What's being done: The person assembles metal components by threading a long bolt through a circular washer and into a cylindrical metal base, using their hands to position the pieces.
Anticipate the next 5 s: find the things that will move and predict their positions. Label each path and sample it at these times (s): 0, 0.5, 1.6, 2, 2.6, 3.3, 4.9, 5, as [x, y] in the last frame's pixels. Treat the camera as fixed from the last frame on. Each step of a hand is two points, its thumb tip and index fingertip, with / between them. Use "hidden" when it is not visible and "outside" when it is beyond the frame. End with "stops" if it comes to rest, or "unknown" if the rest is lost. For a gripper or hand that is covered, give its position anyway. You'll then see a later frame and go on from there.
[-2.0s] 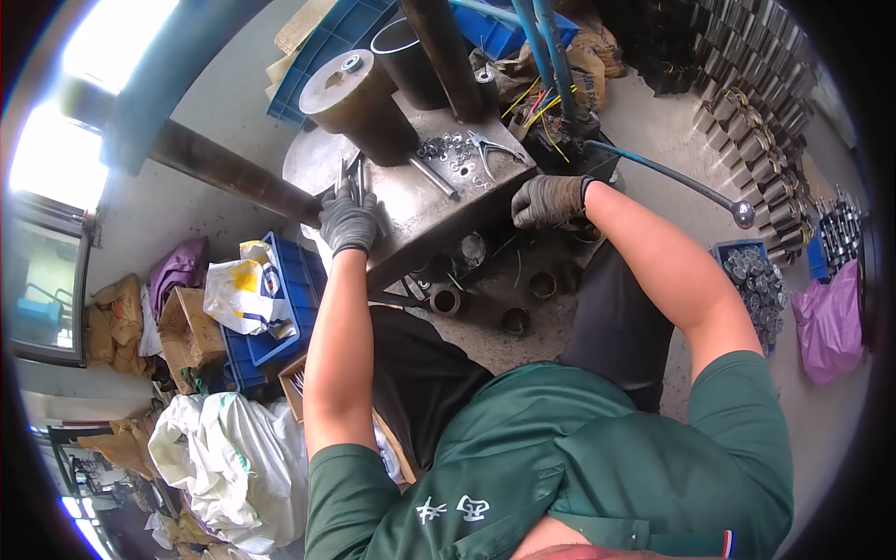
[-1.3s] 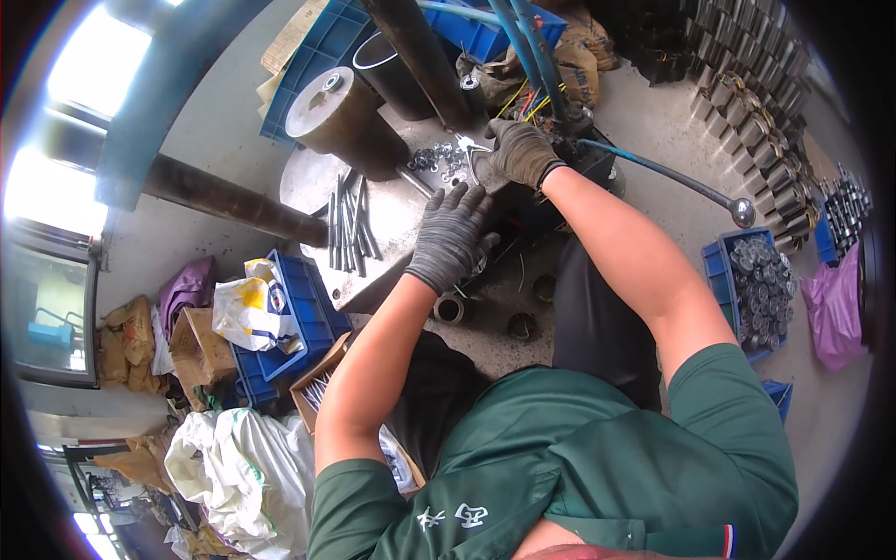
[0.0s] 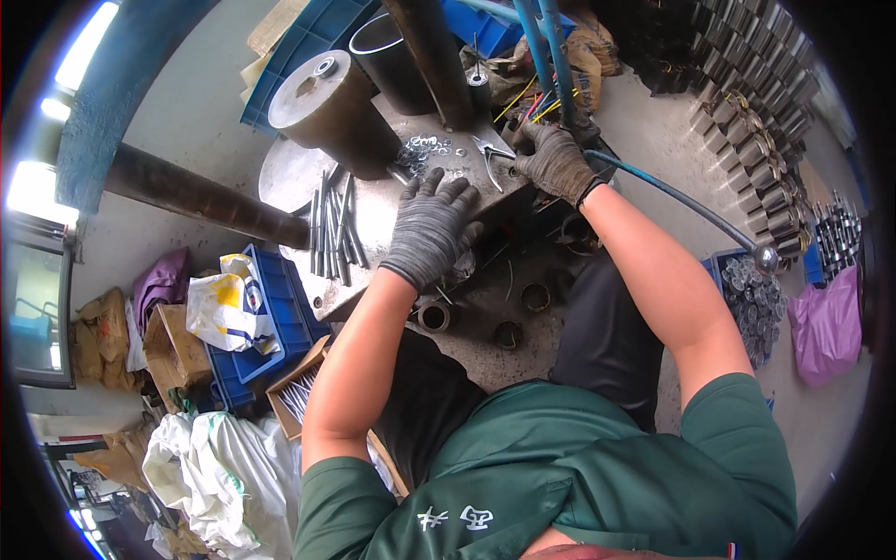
silver pliers: [490, 155] [482, 168] [507, 152] [522, 137] [543, 134] [491, 152] hidden hidden
left hand: [474, 221]/[469, 184] [475, 242]/[471, 204] [490, 209]/[461, 164] [560, 241]/[557, 178] [540, 206]/[522, 156] [452, 264]/[453, 254] [378, 463]/[366, 463] [379, 461]/[366, 461]
right hand: [508, 163]/[520, 151] [509, 172]/[513, 157] [556, 166]/[555, 152] [576, 161]/[574, 144] [584, 159]/[585, 143] [505, 159]/[512, 145] [583, 219]/[579, 210] [583, 218]/[578, 209]

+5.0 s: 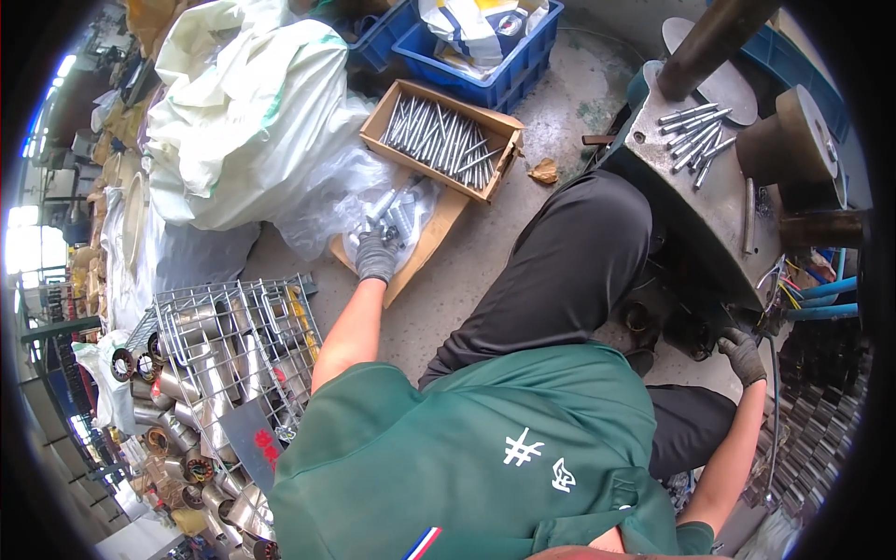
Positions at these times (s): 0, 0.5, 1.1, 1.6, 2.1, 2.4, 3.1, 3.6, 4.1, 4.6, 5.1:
small stack of ball bearings: hidden hidden hidden hidden [574, 104] [765, 220] [761, 244] stops
left hand: [393, 241]/[381, 226] [390, 237]/[387, 221] [382, 237]/[385, 216] [363, 234]/[359, 219] [573, 99]/[567, 73] [751, 226]/[759, 213] [740, 195]/[753, 182] [703, 144]/[702, 128] [738, 275]/[735, 265] [714, 281]/[716, 274] [720, 275]/[731, 263]
right hand: [720, 342]/[720, 333] [716, 350]/[714, 341] [708, 359]/[709, 344] [706, 356]/[707, 341] [747, 309]/[751, 285] [767, 272]/[773, 258] [755, 251]/[768, 237] [756, 243]/[763, 236] [771, 262]/[775, 246] [775, 259]/[773, 240] [768, 251]/[754, 237]

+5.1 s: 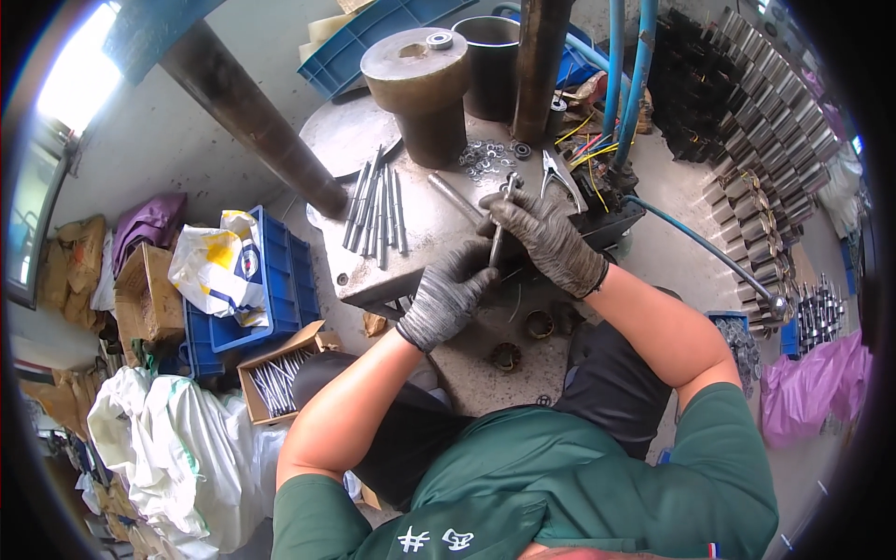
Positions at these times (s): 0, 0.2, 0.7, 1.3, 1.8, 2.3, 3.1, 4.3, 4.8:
long steel shaft: [500, 230] [498, 217] [661, 308] [733, 360] [759, 370] [753, 348] [699, 394] [499, 202] [512, 242]
round perforated metal disc: hidden hidden hidden hidden hidden hidden [705, 373] [398, 49] [400, 54]
small shiny bearing ring: [440, 39] [440, 39] [440, 39] [440, 39] [440, 39] [440, 39] [440, 39] hidden [464, 54]
left hand: [496, 272]/[498, 247] [472, 251]/[467, 227] [370, 223]/[359, 200] [363, 211]/[355, 192] [347, 201]/[334, 190] [339, 201]/[327, 191] [431, 224]/[429, 206] [524, 238]/[523, 213] [534, 265]/[536, 254]
right hand: [495, 206]/[480, 211] [500, 201]/[486, 198] [542, 225]/[538, 203] [727, 358]/[727, 352] [745, 362]/[745, 357] [730, 356]/[732, 350] [721, 364]/[705, 363] [392, 65]/[411, 34] [468, 68]/[464, 49]

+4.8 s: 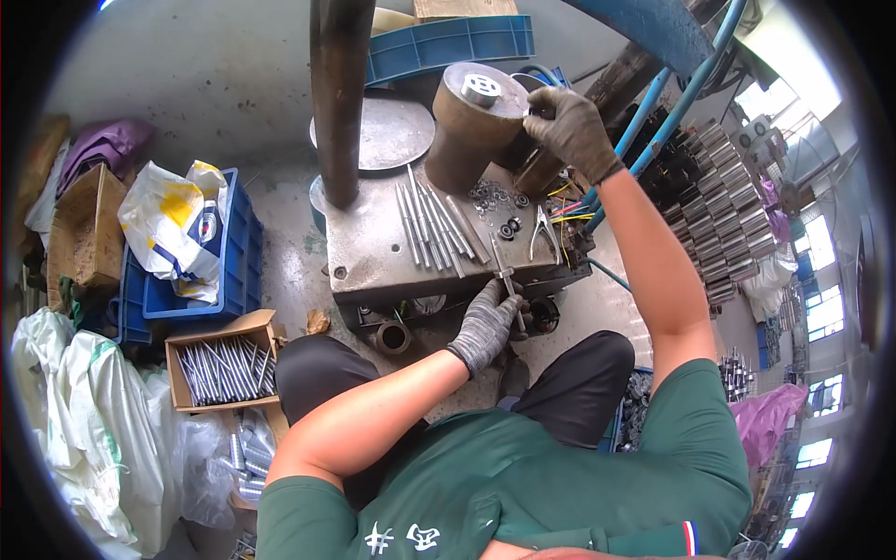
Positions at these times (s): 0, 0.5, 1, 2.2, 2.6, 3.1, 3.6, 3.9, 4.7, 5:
long steel shaft: [505, 277] [512, 308] [504, 297] [432, 70] [422, 54] [441, 49] [451, 39] [460, 39] [478, 43] [480, 42]
steel sleeve tube: [468, 230] [468, 230] [476, 233] [366, 33] [363, 12] outside outside outside outside outside
blue lever with ball knob: [613, 277] [613, 277] [613, 277] [653, 251] [655, 251] [654, 253] [653, 255] [658, 256] [642, 297] [636, 312]
left hand: [521, 301]/[522, 292] [525, 322]/[525, 321] [517, 302]/[518, 302] [446, 67]/[426, 54] [436, 47]/[419, 38] [455, 45]/[442, 33] [465, 36]/[455, 23] [473, 38]/[465, 26] [486, 52]/[478, 55] [494, 54]/[484, 55]
right hand: [531, 124]/[532, 106] [495, 229]/[485, 215] [483, 243]/[487, 236] [714, 212]/[718, 198] [711, 215]/[714, 204] [711, 218]/[714, 206] [711, 219]/[713, 209] [713, 222]/[716, 212] [683, 349]/[673, 331] [667, 374]/[660, 362]

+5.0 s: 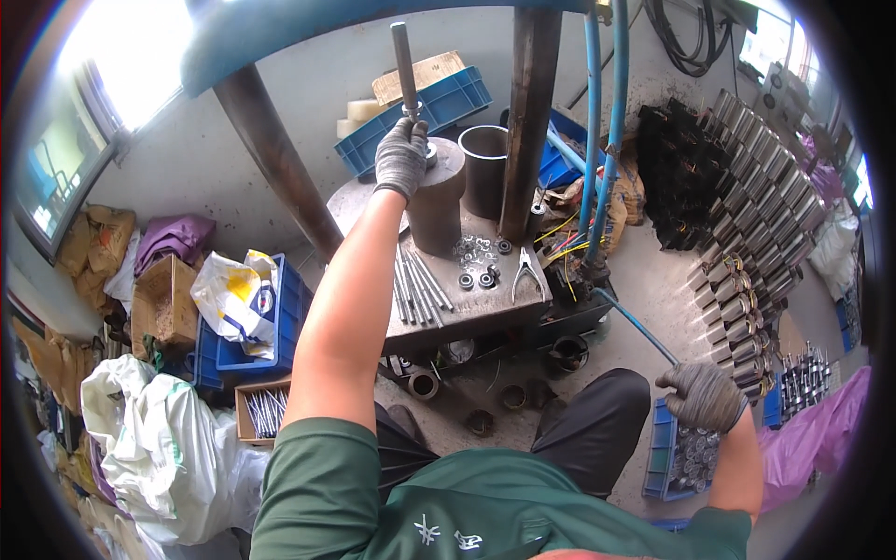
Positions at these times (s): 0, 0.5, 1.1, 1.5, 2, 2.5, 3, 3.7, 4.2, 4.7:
long steel shaft: [414, 119] [420, 115] [431, 111] [430, 114] [432, 116] [427, 121] [424, 124] [421, 129] [423, 132] [423, 136]
steel sleeve tube: [405, 66] [418, 66] [432, 70] [431, 71] [431, 69] [423, 77] [419, 80] [413, 79] [416, 83] [418, 90]
blue lever with ball knob: [644, 333] [639, 343] [647, 340] [644, 339] [665, 275] [643, 346] [641, 347] [655, 300] [641, 339] [638, 347]
left hand: [427, 125]/[425, 128] [432, 122]/[427, 126] [439, 119]/[433, 121] [439, 121]/[432, 121] [438, 123]/[432, 123] [437, 127]/[431, 125] [437, 128]/[433, 124] [414, 116]/[427, 124] [408, 116]/[427, 122] [417, 118]/[427, 122]
right hand: [673, 398]/[666, 385] [656, 416]/[657, 409] [661, 411]/[665, 403] [662, 414]/[659, 400] [704, 222]/[703, 191] [657, 420]/[654, 411] [657, 421]/[652, 412] [699, 285]/[698, 259] [664, 405]/[657, 394] [650, 421]/[655, 419]

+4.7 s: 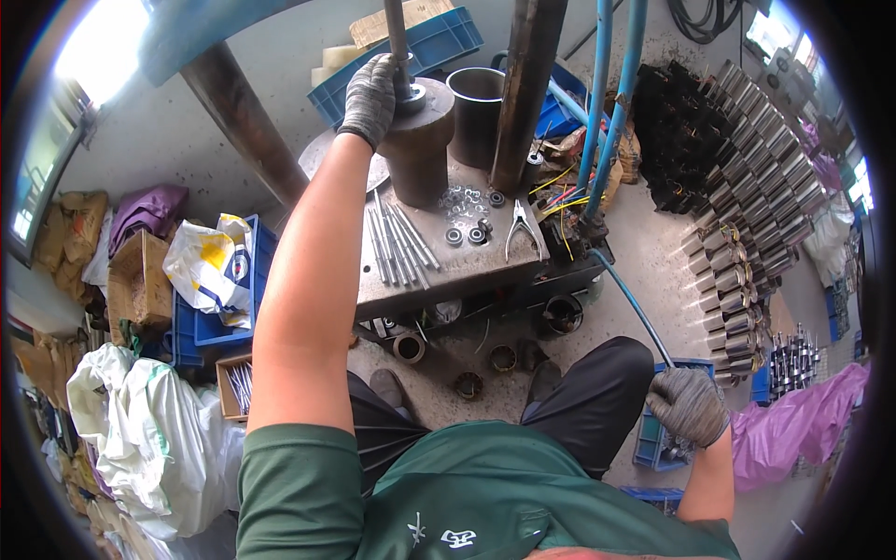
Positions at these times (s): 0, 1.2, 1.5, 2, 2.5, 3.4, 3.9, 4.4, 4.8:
long steel shaft: [402, 77] [408, 85] [405, 85] [404, 76] [465, 281] [422, 313] [321, 235] [324, 232] [317, 236]
steel sleeve tube: [396, 28] [403, 46] [400, 40] [395, 34] [440, 191] [449, 249] stops
round perforated metal disc: [410, 97] [410, 97] [410, 97] [415, 92] [472, 308] [433, 320] [332, 235] stops
blue lever with ball knob: [637, 312] [644, 303] [648, 288] [654, 218] [660, 264] [665, 294] stops
left hand: [395, 57]/[407, 62] [393, 62]/[406, 66] [393, 60]/[406, 56] [409, 64]/[411, 54] [452, 239]/[474, 255] [423, 300]/[429, 294] [292, 236]/[303, 240] [305, 237]/[306, 239] [329, 236]/[327, 236]
right hand: [652, 397]/[656, 394] [669, 382]/[662, 369] [699, 329]/[695, 311] [699, 132]/[698, 111] [714, 250]/[714, 237] [534, 301]/[528, 288] [526, 326]/[516, 312] [561, 366]/[555, 354] [525, 380]/[523, 366]

